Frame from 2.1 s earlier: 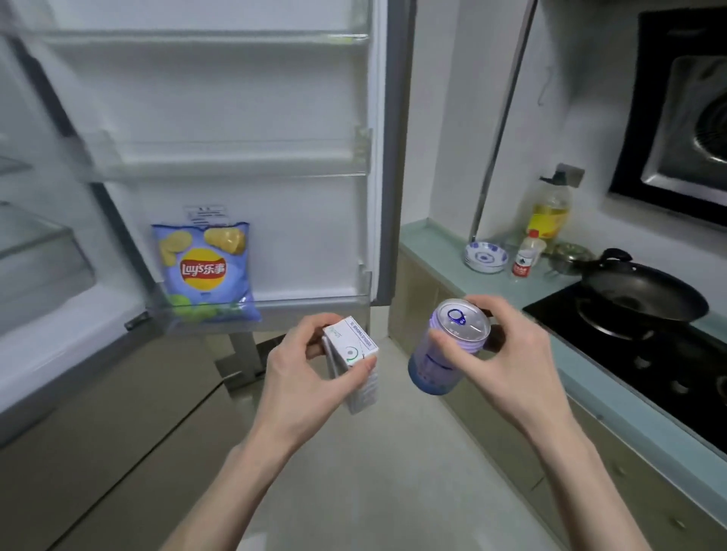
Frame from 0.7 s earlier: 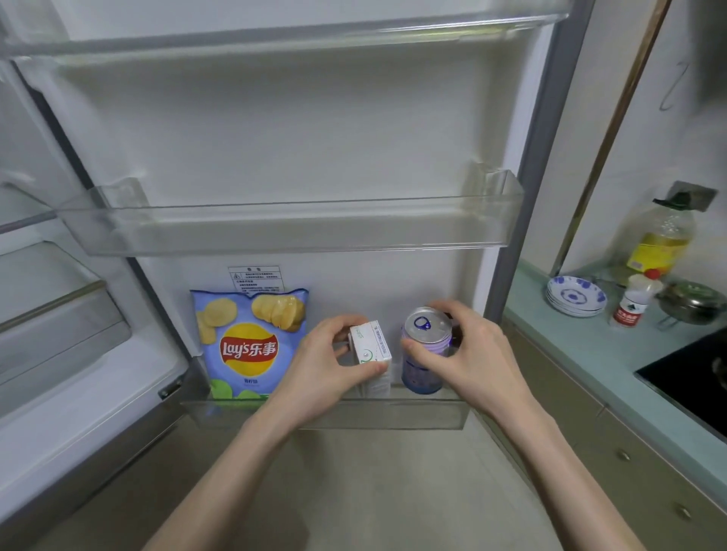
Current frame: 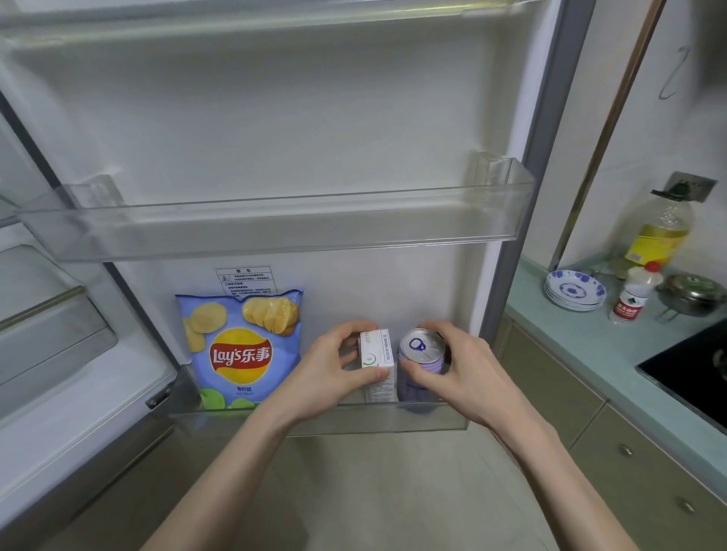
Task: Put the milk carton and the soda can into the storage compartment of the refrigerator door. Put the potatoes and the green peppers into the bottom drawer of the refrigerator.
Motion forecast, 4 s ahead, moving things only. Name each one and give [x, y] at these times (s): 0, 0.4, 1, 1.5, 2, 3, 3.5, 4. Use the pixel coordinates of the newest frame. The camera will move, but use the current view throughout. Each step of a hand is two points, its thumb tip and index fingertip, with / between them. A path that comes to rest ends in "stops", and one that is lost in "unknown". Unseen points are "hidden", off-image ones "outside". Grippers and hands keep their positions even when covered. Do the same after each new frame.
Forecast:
left hand: [382, 374]/[373, 333] [385, 355]/[368, 306] [366, 364]/[351, 321] outside/[580, 507] unknown
right hand: [406, 362]/[415, 337] [405, 350]/[424, 299] [451, 387]/[500, 338] outside unknown

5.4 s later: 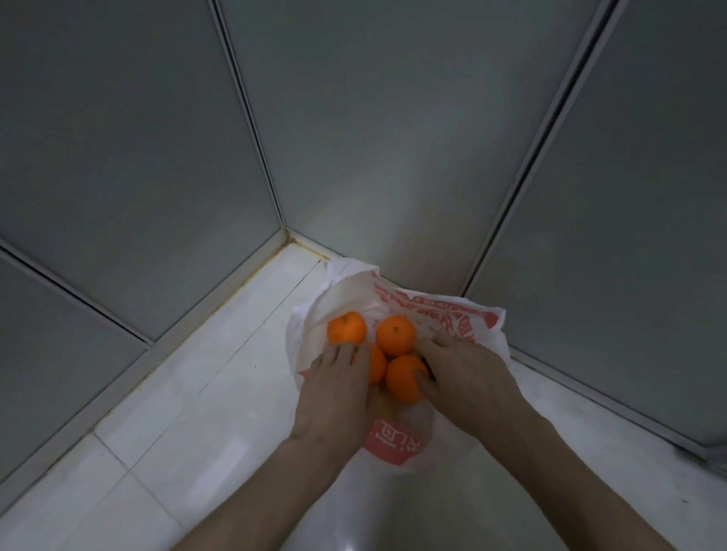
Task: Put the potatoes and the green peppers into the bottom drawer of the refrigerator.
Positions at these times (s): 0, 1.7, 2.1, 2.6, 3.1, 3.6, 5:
yellow potato: hidden [387, 373] [389, 376] [392, 382] [396, 390] hidden hidden
green bell pepper: hidden [426, 357] [430, 360] [428, 371] [463, 363] hidden hidden
white plastic bag with red print: [395, 361] [393, 376] [396, 376] [395, 380] [386, 353] [386, 353] hidden
left hand: [382, 377]/[376, 343] [388, 378]/[389, 361] unknown
right hand: [411, 360]/[408, 348] [430, 370]/[431, 338] [435, 372]/[440, 337] [412, 377]/[425, 343] [441, 369]/[458, 329] unknown

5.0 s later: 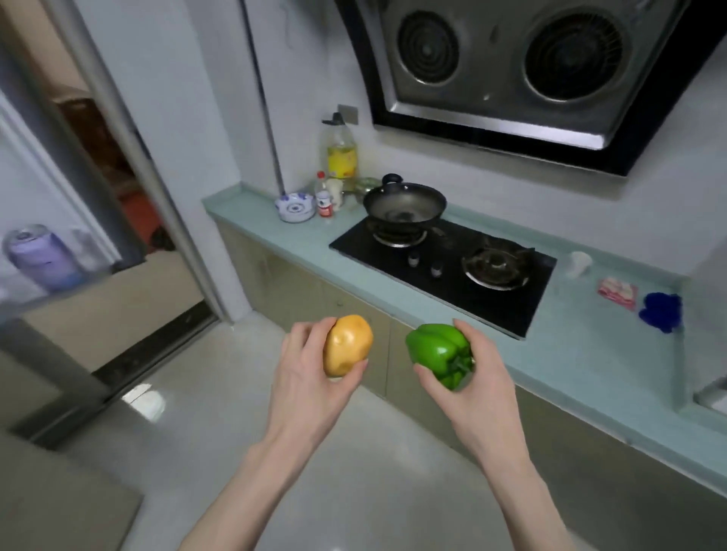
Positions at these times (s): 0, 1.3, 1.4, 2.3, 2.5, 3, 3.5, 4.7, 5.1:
yellow potato: [346, 345] outside outside outside outside outside outside outside outside
green bell pepper: [441, 354] outside outside outside outside outside outside outside outside
left hand: [365, 365]/[339, 324] outside outside outside outside outside outside outside outside
right hand: [418, 371]/[450, 322] outside outside outside outside outside outside outside outside

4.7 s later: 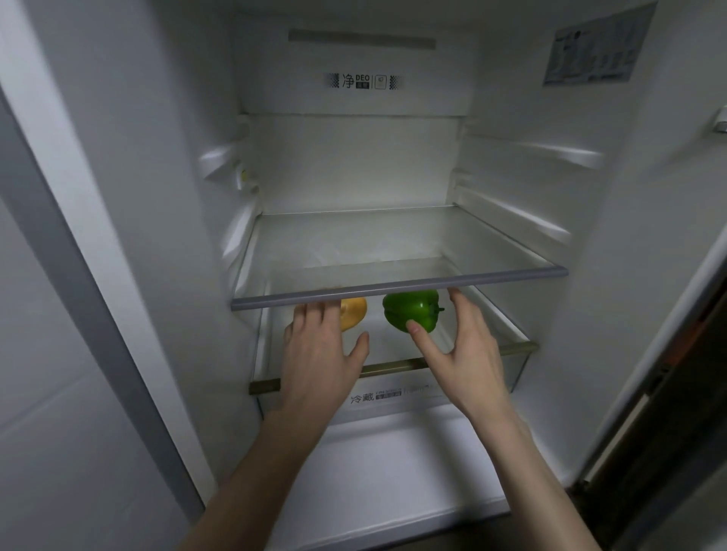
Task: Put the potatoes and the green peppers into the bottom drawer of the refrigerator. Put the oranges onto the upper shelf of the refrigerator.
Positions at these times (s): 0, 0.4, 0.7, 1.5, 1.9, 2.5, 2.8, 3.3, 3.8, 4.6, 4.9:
left hand: [366, 339]/[340, 298] [380, 374]/[358, 332] [453, 424]/[431, 374] unknown
right hand: [412, 324]/[449, 286] [443, 371]/[472, 328] [511, 429]/[547, 374] unknown

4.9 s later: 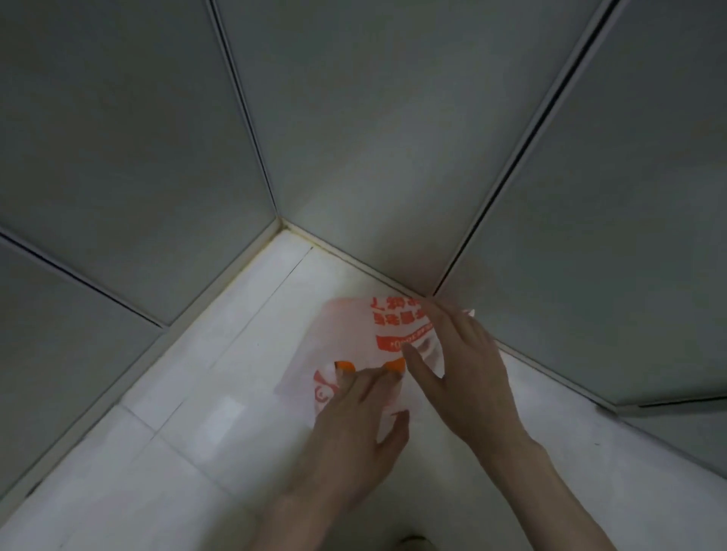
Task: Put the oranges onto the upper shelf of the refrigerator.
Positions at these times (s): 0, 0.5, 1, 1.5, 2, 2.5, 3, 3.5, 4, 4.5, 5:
orange: hidden [355, 354] [355, 354] [355, 354] [355, 354] [359, 353] [361, 355] [364, 361] [373, 372] hidden hidden
orange: hidden [391, 355] [391, 355] [391, 355] [391, 355] [393, 351] [390, 351] [391, 355] [425, 344] hidden hidden
white plastic bag with red print: [366, 352] [378, 352] [381, 350] [377, 338] [376, 337] [386, 350] stops
left hand: [411, 413]/[407, 371] [373, 386]/[373, 357] [346, 361]/[342, 297] [348, 348]/[346, 279] [359, 352]/[353, 291] [375, 367]/[372, 325] [369, 374]/[370, 336] [372, 374]/[370, 332] [398, 396]/[369, 342] unknown
right hand: [406, 347]/[419, 308] [393, 367]/[390, 348] [400, 379]/[404, 309] [383, 344]/[386, 288] [389, 333]/[396, 289] [383, 349]/[384, 313] [383, 360]/[390, 327] [382, 363]/[389, 321] [409, 371]/[427, 307] unknown

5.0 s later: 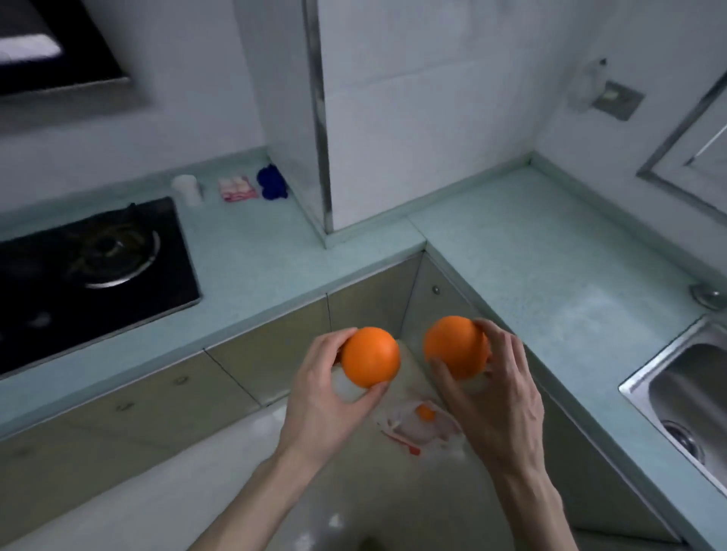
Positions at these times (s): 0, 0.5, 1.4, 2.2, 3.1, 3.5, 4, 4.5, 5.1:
orange: [370, 357] [87, 443] hidden hidden hidden hidden hidden hidden hidden
orange: [457, 348] [265, 339] hidden hidden hidden hidden hidden hidden hidden
left hand: [388, 386]/[360, 332] [124, 480]/[4, 448] unknown
right hand: [431, 365]/[470, 326] [240, 381]/[265, 298] unknown

